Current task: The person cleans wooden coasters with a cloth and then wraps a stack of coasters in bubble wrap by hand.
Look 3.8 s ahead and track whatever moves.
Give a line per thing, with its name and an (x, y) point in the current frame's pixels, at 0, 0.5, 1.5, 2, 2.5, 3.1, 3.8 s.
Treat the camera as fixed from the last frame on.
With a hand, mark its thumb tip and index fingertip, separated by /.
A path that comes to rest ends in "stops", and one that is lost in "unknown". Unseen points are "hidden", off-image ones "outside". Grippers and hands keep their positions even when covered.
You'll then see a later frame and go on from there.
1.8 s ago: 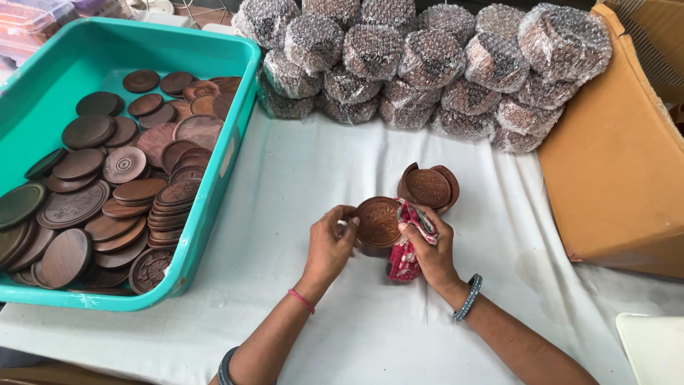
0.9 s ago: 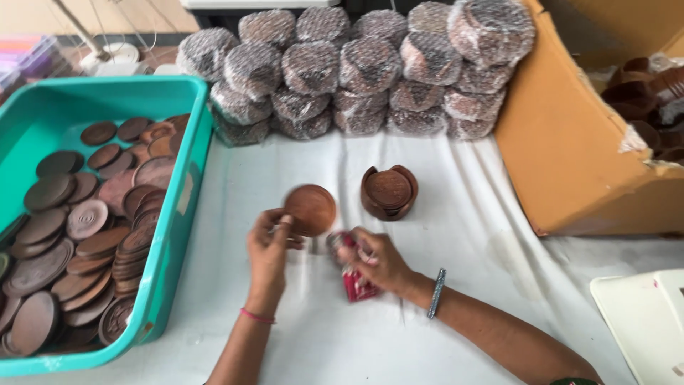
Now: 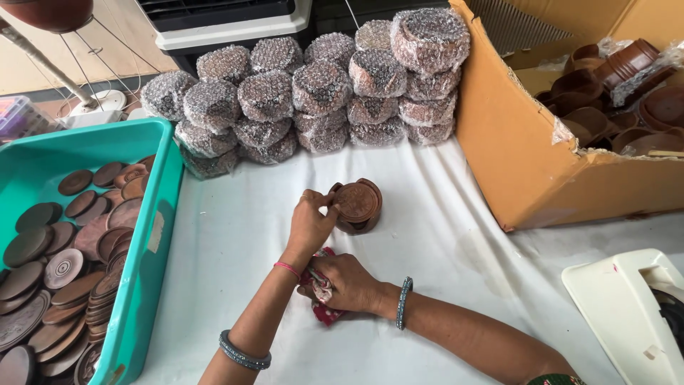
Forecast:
pink patterned cloth: (321, 291) (320, 290) (304, 290) (305, 287) (311, 291) (295, 300) (304, 298)
left hand: (337, 207)/(333, 196) (274, 263)/(275, 252) unknown
right hand: (300, 292)/(311, 279) (305, 273)/(296, 247) (291, 307)/(281, 272) (293, 303)/(280, 271) (299, 305)/(284, 272) (286, 313)/(269, 280) (294, 312)/(279, 278)

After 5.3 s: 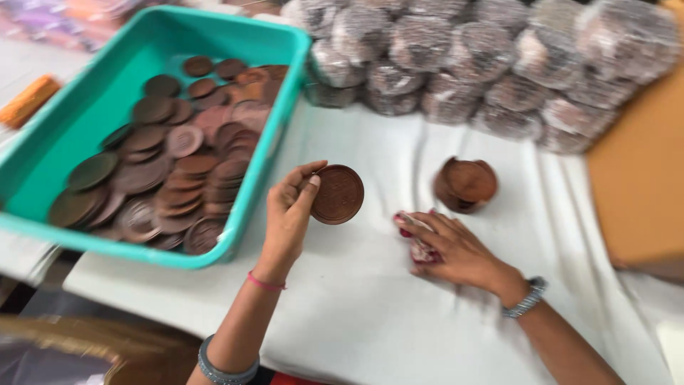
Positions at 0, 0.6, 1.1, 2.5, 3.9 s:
pink patterned cloth: (418, 242) (422, 208) (421, 206) (411, 228) (398, 236)
dark brown wooden coaster: (336, 194) (398, 206) (404, 215) (392, 204) (400, 208)
left hand: (315, 179)/(324, 164) (381, 187)/(406, 178) (390, 191)/(422, 191) (374, 178)/(402, 176) (379, 183)/(412, 184)
right hand: (412, 281)/(400, 222) (407, 230)/(420, 192) (411, 228)/(416, 192) (409, 253)/(395, 234) (397, 266)/(390, 242)

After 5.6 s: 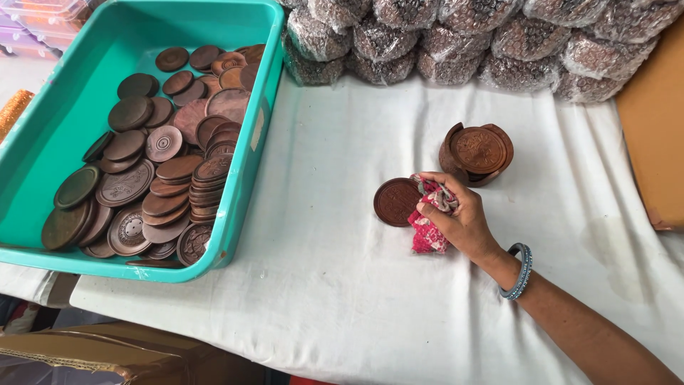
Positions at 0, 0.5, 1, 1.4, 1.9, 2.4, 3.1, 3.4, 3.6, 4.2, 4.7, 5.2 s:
pink patterned cloth: (431, 217) (431, 217) (430, 217) (431, 216) (439, 199) (397, 214) (394, 215) (395, 208) (409, 194) (394, 224) (402, 208) (409, 203)
dark brown wooden coaster: (399, 202) (399, 202) (399, 202) (399, 202) (405, 188) (386, 183) (394, 187) (397, 185) (390, 187) (394, 186) (396, 191) (381, 184)
right hand: (419, 206)/(420, 178) (420, 206)/(418, 178) (418, 207)/(417, 179) (420, 205)/(420, 177) (430, 191)/(438, 161) (401, 236)/(386, 211) (399, 239)/(381, 209) (398, 235)/(382, 201) (405, 217)/(401, 177) (398, 249)/(383, 220) (405, 228)/(394, 191) (409, 225)/(399, 203)

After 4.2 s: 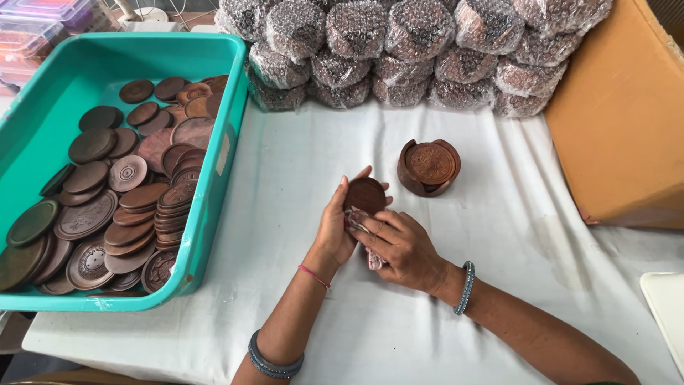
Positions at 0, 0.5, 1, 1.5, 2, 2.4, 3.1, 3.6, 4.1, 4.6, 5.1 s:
pink patterned cloth: (366, 235) (372, 219) (378, 214) (388, 208) (375, 223) (359, 232) (366, 222) (385, 227) (405, 231) (395, 255) (419, 223)
dark brown wooden coaster: (364, 200) (366, 204) (353, 199) (363, 204) (366, 225) (355, 207) (351, 210) (373, 229) (389, 235) (374, 202) (393, 200)
left hand: (338, 176)/(369, 168) (340, 177)/(380, 175) (328, 175)/(359, 167) (344, 174)/(373, 183) (350, 183)/(393, 174) (329, 179)/(356, 159) (323, 177)/(365, 157) (357, 190)/(404, 192) (409, 217)/(400, 234) (352, 183)/(371, 173) (381, 205)/(385, 198)
right hand: (371, 259)/(354, 232) (376, 238)/(363, 204) (380, 235)/(369, 215) (384, 223)/(380, 180) (366, 239)/(364, 206) (360, 254)/(352, 215) (362, 245)/(357, 206) (374, 233)/(372, 206) (398, 211)/(397, 195) (385, 217)/(380, 212) (420, 184)/(415, 184)

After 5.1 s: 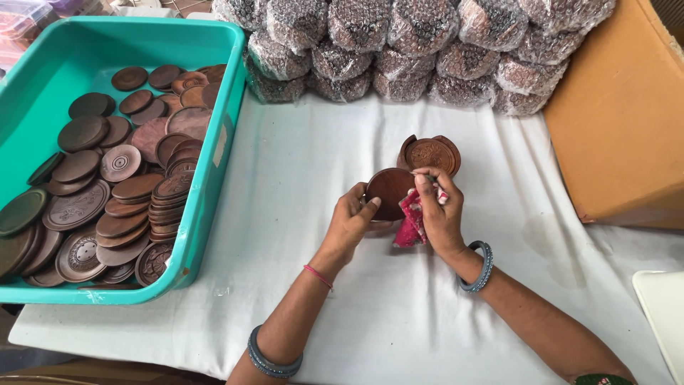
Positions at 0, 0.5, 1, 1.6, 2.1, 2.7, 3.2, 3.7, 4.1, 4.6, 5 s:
pink patterned cloth: (416, 216) (385, 241) (367, 226) (371, 234) (374, 222) (380, 230) (382, 217) (366, 236) (375, 218) (369, 236) (391, 212)
dark brown wooden coaster: (390, 194) (367, 201) (364, 200) (355, 201) (362, 208) (354, 204) (359, 208) (350, 201) (360, 211) (350, 201) (360, 202)
left hand: (378, 198)/(382, 191) (344, 176)/(363, 174) (336, 172)/(376, 164) (333, 173)/(363, 161) (344, 175)/(387, 173) (338, 172)/(369, 170) (346, 177)/(376, 177) (328, 173)/(357, 162) (341, 175)/(385, 175) (339, 182)/(362, 167) (364, 207)/(367, 198)
right hand: (418, 177)/(412, 178) (374, 218)/(381, 198) (359, 240)/(353, 206) (369, 235)/(366, 215) (369, 227)/(366, 197) (381, 230)/(373, 219) (371, 221)/(370, 189) (369, 244)/(356, 228) (371, 223)/(364, 194) (374, 245)/(359, 233) (392, 210)/(386, 191)

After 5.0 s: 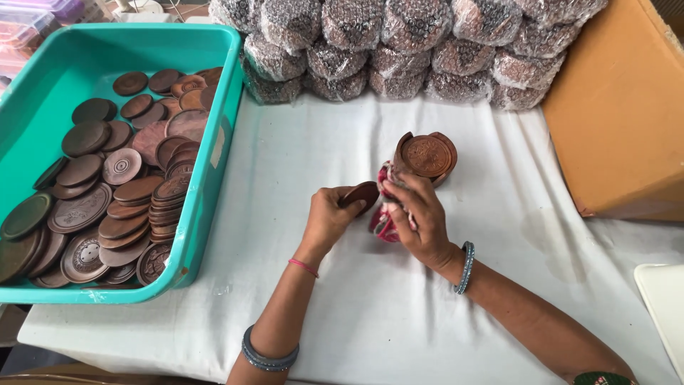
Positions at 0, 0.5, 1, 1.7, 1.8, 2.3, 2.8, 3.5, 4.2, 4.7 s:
pink patterned cloth: (389, 207) (378, 210) (390, 217) (393, 223) (393, 223) (388, 232) (402, 223) (395, 233) (395, 235) (385, 208)
dark brown wooden coaster: (359, 198) (369, 213) (376, 197) (372, 194) (375, 194) (376, 182) (385, 194) (381, 185) (378, 188) (364, 194)
left hand: (363, 203)/(366, 194) (364, 213)/(372, 203) (376, 206)/(380, 195) (366, 192)/(362, 180) (367, 192)/(365, 185) (362, 180)/(359, 179) (372, 199)/(367, 192) (376, 189)/(372, 189) (367, 185)/(368, 185) (346, 177)/(364, 162)
right hand: (391, 205)/(384, 186) (380, 206)/(372, 186) (392, 192)/(390, 174) (391, 193)/(390, 185) (391, 194)/(391, 186) (388, 194)/(381, 182) (403, 183)/(400, 190) (397, 191)/(389, 190) (393, 193)/(384, 184) (388, 199)/(386, 172)

